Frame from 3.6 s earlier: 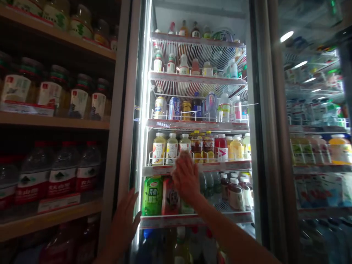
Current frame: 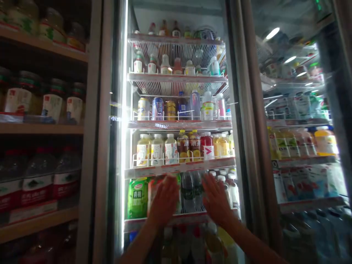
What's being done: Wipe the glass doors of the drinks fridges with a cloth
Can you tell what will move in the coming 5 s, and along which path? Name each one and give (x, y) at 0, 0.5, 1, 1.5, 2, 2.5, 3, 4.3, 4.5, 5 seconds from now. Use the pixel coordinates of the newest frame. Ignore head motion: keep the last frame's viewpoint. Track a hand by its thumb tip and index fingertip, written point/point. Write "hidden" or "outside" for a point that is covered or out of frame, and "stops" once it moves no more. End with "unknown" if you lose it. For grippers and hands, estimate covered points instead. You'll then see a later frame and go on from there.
small pale wiping cloth: (171, 183) (171, 196) (168, 218) (144, 186) (164, 146) (206, 133) (245, 198) (184, 177) (124, 150) (145, 173)
left hand: (168, 195)/(172, 183) (170, 207)/(174, 196) (165, 229)/(173, 218) (153, 196)/(155, 185) (179, 162)/(179, 150) (213, 147)/(215, 137) (245, 212)/(252, 205) (181, 181)/(187, 172) (151, 162)/(148, 149) (147, 183)/(147, 171)
right hand: (208, 194)/(203, 179) (198, 200)/(189, 186) (193, 214)/(180, 201) (202, 203)/(194, 188) (221, 185)/(219, 169) (256, 184)/(256, 168) (275, 200)/(270, 181) (210, 180)/(201, 167) (206, 176)/(199, 163) (200, 180)/(191, 167)

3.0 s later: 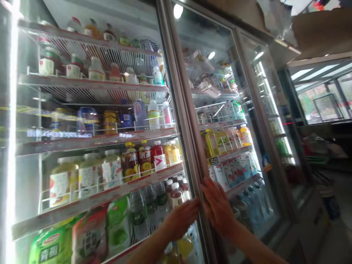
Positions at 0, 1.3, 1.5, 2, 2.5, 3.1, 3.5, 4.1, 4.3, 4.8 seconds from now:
small pale wiping cloth: (191, 206) (117, 208) outside (43, 225) outside (2, 253) (72, 210) (69, 168) (125, 194) (119, 156)
left hand: (191, 221)/(197, 211) (112, 215)/(121, 200) (57, 204)/(45, 188) (49, 239)/(43, 223) outside (35, 261)/(32, 241) (73, 219)/(73, 201) (102, 188)/(104, 171) (121, 197)/(131, 182) (136, 179)/(139, 165)
right hand: (208, 202)/(201, 186) (149, 202)/(138, 189) (147, 196)/(139, 183) (140, 204)/(125, 193) (130, 217)/(111, 210) (114, 220)/(90, 212) (123, 209)/(106, 199) (152, 203)/(142, 189) (157, 203)/(148, 188) (170, 196)/(163, 181)

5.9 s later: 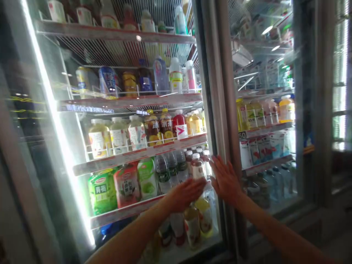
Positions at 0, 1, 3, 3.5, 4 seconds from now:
small pale wiping cloth: (197, 184) (125, 212) (32, 119) (104, 127) (178, 100)
left hand: (194, 198)/(204, 189) (116, 222)/(129, 211) (89, 125)/(60, 104) (111, 138)/(92, 115) (68, 131)/(41, 113)
right hand: (214, 175)/(210, 159) (161, 204)/(147, 194) unknown

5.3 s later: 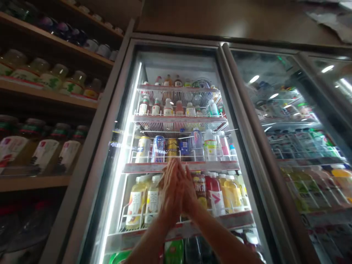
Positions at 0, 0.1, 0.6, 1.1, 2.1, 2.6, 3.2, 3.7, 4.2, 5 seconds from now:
small pale wiping cloth: (174, 169) (173, 172) (125, 161) (118, 168) (100, 197) (97, 230) outside outside outside (229, 233)
left hand: (175, 183)/(171, 164) (190, 179)/(184, 160) (142, 160)/(132, 149) (132, 162)/(124, 151) (122, 196)/(113, 180) (126, 230)/(118, 212) outside outside outside (240, 263)/(249, 243)
right hand: (169, 186)/(165, 169) (187, 190)/(184, 172) (219, 177)/(223, 161) (222, 180)/(224, 164) (228, 188)/(228, 171) (230, 193)/(229, 175) (224, 230)/(225, 204) outside/(209, 263) outside outside/(277, 262)

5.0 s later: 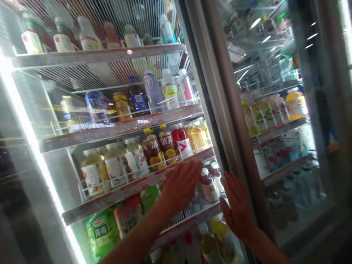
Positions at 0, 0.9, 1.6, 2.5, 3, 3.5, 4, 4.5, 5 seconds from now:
small pale wiping cloth: (188, 172) (201, 129) (152, 88) (138, 93) (59, 84) outside (111, 83) (178, 55) (195, 65)
left hand: (196, 191)/(204, 174) (205, 132)/(213, 118) (154, 99)/(156, 80) (145, 102)/(145, 82) (83, 89)/(66, 67) (30, 92)/outside (92, 99)/(79, 75) (63, 107)/(41, 90) (63, 110)/(42, 93)
right hand: (223, 199)/(222, 182) (223, 159)/(227, 140) (192, 112)/(192, 96) (193, 115)/(194, 97) (193, 115)/(195, 97) (193, 116)/(195, 100) (106, 95)/(102, 74) (164, 66)/(161, 52) (188, 70)/(191, 55)

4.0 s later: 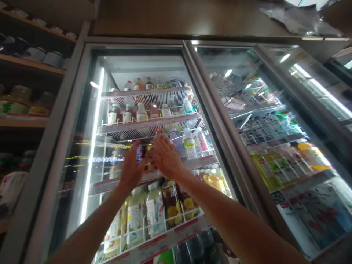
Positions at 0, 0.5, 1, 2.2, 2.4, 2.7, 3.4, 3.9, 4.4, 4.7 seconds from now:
small pale wiping cloth: (157, 144) (200, 126) (210, 129) (226, 171) (223, 167) (212, 154) (147, 187) (160, 189) (188, 183) (178, 192)
left hand: (144, 155)/(139, 140) (126, 161)/(116, 149) (125, 162)/(115, 150) (122, 183)/(111, 168) (125, 183)/(112, 168) (123, 193)/(113, 176) (124, 216)/(114, 196) (123, 217)/(114, 196) (142, 218)/(133, 198) (148, 219)/(139, 199)
right hand: (153, 153)/(153, 139) (190, 132)/(188, 123) (206, 132)/(207, 123) (225, 180)/(226, 164) (219, 174)/(219, 159) (209, 158)/(204, 148) (162, 195)/(155, 183) (173, 200)/(165, 187) (187, 202)/(182, 185) (185, 208)/(181, 190)

